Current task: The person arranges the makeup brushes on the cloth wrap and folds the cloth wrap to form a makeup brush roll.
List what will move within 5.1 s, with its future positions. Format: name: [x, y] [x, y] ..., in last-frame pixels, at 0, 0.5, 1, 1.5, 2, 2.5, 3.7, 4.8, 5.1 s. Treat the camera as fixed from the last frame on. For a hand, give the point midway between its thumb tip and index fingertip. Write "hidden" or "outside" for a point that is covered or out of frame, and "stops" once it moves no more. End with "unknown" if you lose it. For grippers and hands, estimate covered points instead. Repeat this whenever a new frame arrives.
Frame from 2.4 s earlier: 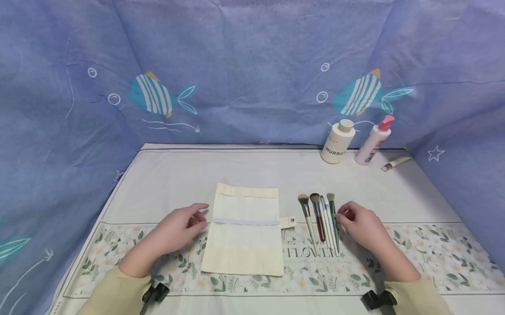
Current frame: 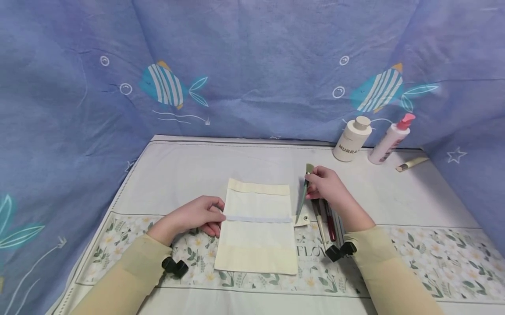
green makeup brush: [303, 193] [296, 191] [290, 199] [289, 211] [288, 204] [287, 209] [288, 219] stops
right hand: [310, 178] [305, 177] [292, 181] [290, 194] [289, 188] [286, 192] [291, 200] [295, 196] [308, 194]

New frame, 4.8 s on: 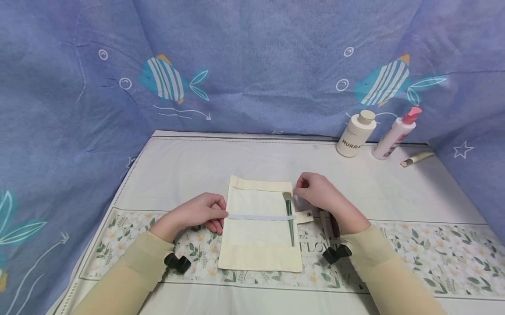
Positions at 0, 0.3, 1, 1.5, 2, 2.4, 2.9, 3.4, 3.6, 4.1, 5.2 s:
slim pale lavender brush: hidden hidden [342, 220] [341, 220] [346, 221] [343, 214] [325, 205] [306, 200] [299, 197] [288, 191] [281, 214]
right hand: [297, 192] [311, 190] [342, 200] [341, 202] [339, 198] [337, 189] [322, 180] [306, 174] [301, 172] [296, 167] [281, 190]

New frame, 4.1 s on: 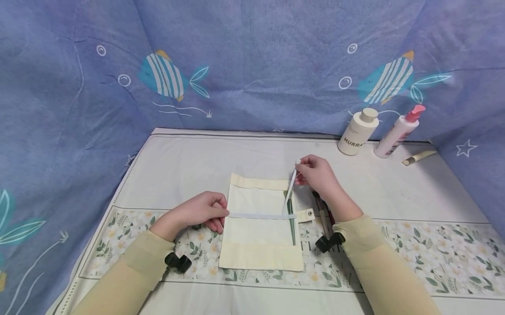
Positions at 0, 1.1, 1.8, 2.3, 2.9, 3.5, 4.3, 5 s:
slim pale lavender brush: [290, 190] [283, 213] [283, 218] stops
slim cream brush with dark tip: [339, 221] [339, 221] [339, 221] [339, 221] [339, 221] [344, 218] [326, 207] [302, 195]
right hand: [298, 166] [283, 189] [282, 196] [304, 181] [336, 193] [337, 197] [321, 182] [297, 173]

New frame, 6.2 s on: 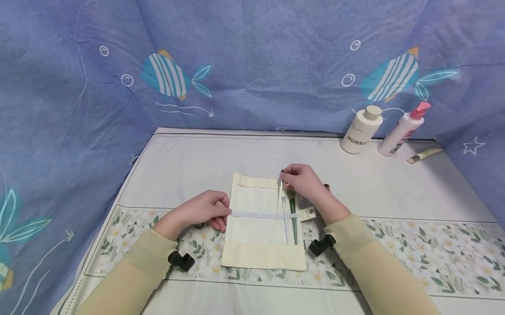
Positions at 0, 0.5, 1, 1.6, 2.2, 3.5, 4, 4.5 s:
slim cream brush with dark tip: [279, 195] [277, 210] [278, 215] stops
right hand: [281, 176] [277, 187] [281, 194] [275, 197] [304, 184] [336, 194] stops

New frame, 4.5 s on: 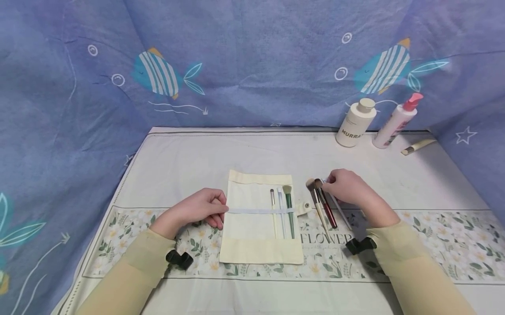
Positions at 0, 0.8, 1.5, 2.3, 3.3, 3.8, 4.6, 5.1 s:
slim pale lavender brush: [338, 207] [337, 199] [312, 191] [281, 189] [270, 189] [266, 198] [264, 210] [264, 214]
right hand: [327, 188] [326, 177] [305, 166] [283, 166] [274, 171] [269, 176] [265, 187] [264, 192]

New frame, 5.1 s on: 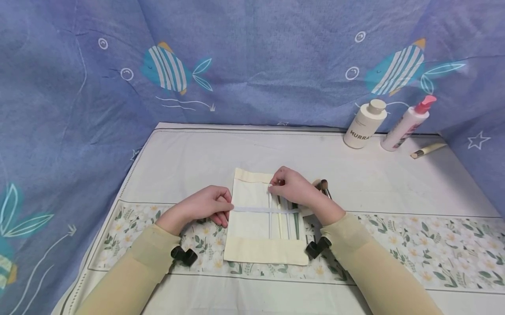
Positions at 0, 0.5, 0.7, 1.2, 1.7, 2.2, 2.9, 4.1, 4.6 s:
right hand: [270, 192] [271, 195] [270, 195] [271, 188] [294, 169] [317, 169] [330, 192] [328, 195] [329, 189]

